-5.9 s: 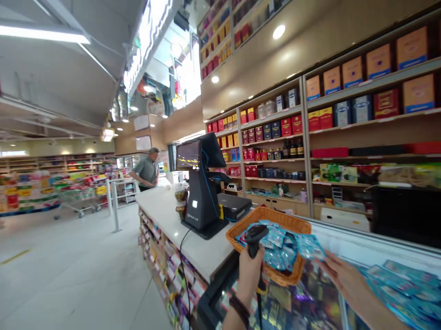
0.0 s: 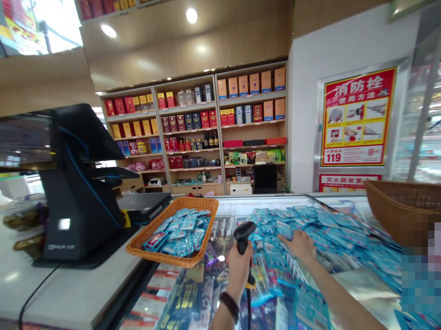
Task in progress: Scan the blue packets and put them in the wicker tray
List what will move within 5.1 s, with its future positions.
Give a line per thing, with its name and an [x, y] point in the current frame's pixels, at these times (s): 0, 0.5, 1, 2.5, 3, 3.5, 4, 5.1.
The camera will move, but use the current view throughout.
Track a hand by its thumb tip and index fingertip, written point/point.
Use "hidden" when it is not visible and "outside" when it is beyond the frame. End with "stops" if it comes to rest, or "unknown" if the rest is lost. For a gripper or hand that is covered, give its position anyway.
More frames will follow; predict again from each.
black handheld barcode scanner: [243, 237] [241, 237] [234, 235] [170, 233] [150, 238] [198, 229] [249, 237] [251, 240]
small blue packet: [285, 231] [272, 227] [258, 222] [223, 217] [189, 223] hidden hidden hidden
small blue packet: hidden hidden hidden hidden hidden hidden [284, 238] [272, 233]
left hand: [254, 239]/[250, 248] [250, 237]/[247, 246] [245, 236]/[241, 245] [180, 230]/[177, 241] [161, 234]/[157, 247] [208, 229]/[203, 242] [258, 240]/[253, 249] [261, 244]/[255, 252]

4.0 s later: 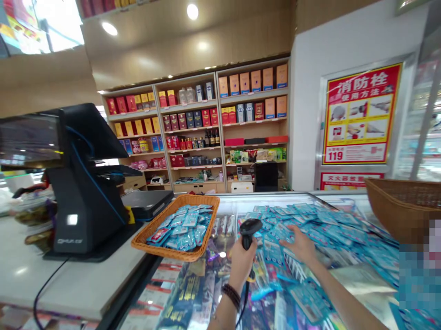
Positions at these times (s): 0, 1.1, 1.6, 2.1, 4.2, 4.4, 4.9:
black handheld barcode scanner: [249, 233] [251, 236] [245, 232] [182, 217] [246, 236] [251, 237] [253, 237]
small blue packet: [284, 235] [272, 230] [270, 229] [220, 208] hidden hidden hidden
left hand: [258, 236]/[253, 244] [261, 239]/[255, 247] [255, 235]/[249, 243] [193, 216]/[186, 227] [255, 237]/[250, 248] [260, 241]/[255, 249] [262, 243]/[257, 249]
right hand: [283, 240]/[284, 229] [277, 223]/[275, 222] [278, 223]/[280, 226] [225, 207]/[229, 206] [270, 230]/[272, 226] [271, 231]/[272, 225] [270, 230]/[271, 222]

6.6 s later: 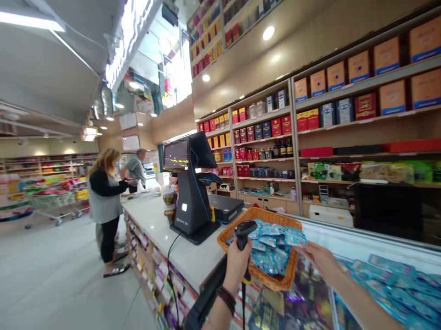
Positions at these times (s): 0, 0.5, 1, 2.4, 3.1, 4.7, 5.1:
black handheld barcode scanner: [243, 235] [240, 237] [307, 251] [385, 311] [313, 256] [347, 281] [370, 300]
small blue packet: [294, 237] [272, 231] hidden hidden hidden hidden hidden
small blue packet: hidden hidden hidden [422, 315] [381, 280] hidden hidden
left hand: [254, 236]/[247, 245] [250, 238]/[244, 247] [333, 261]/[321, 268] outside [332, 264]/[321, 270] [376, 295]/[359, 302] [401, 312]/[384, 321]
right hand: [299, 243]/[303, 241] [281, 233]/[284, 230] [399, 289]/[406, 287] outside [398, 284]/[405, 283] outside outside

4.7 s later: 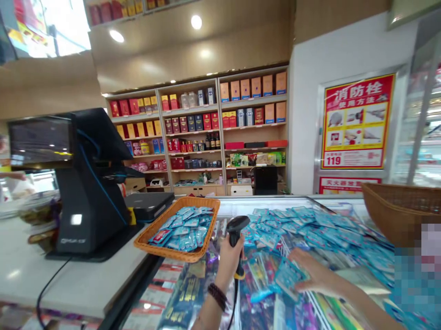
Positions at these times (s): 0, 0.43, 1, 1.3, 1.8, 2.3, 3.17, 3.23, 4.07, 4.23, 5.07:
black handheld barcode scanner: [236, 231] [247, 237] [257, 241] [257, 243] [242, 236] [181, 228] [196, 226] [205, 224] [249, 239] [250, 239] [254, 241]
small blue packet: [290, 278] [272, 228] [271, 223] [271, 225] [267, 225] [222, 212] hidden hidden hidden hidden hidden
small blue packet: hidden hidden hidden hidden hidden hidden hidden hidden hidden [271, 239] [276, 225]
left hand: [246, 232]/[241, 241] [257, 236]/[252, 245] [259, 250]/[259, 253] [258, 252]/[259, 253] [246, 245]/[246, 246] [191, 228]/[187, 235] [206, 226]/[202, 236] [214, 225]/[210, 235] [258, 242]/[253, 250] [258, 244]/[254, 251] [264, 246]/[258, 253]
right hand: [296, 292]/[284, 262] [280, 230]/[279, 229] [278, 226]/[277, 223] [278, 227]/[278, 224] [273, 229]/[277, 228] [227, 212]/[230, 214] unknown

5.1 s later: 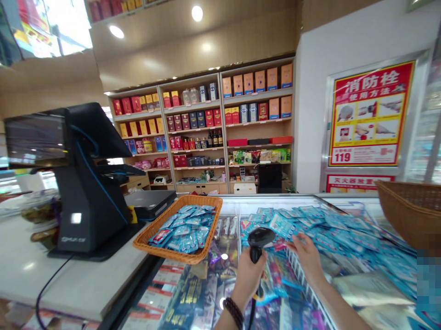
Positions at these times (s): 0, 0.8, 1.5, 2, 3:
black handheld barcode scanner: [258, 244] [243, 235] [158, 235] [182, 228] [241, 244]
small blue packet: [283, 226] [276, 227] [195, 221] hidden hidden
left hand: [270, 249]/[262, 257] [254, 238]/[249, 246] [168, 232]/[165, 246] [191, 228]/[187, 240] [252, 245]/[247, 253]
right hand: [290, 234]/[296, 235] [284, 233]/[290, 233] [197, 208]/[205, 212] [245, 214]/[245, 214] [260, 247]/[267, 241]

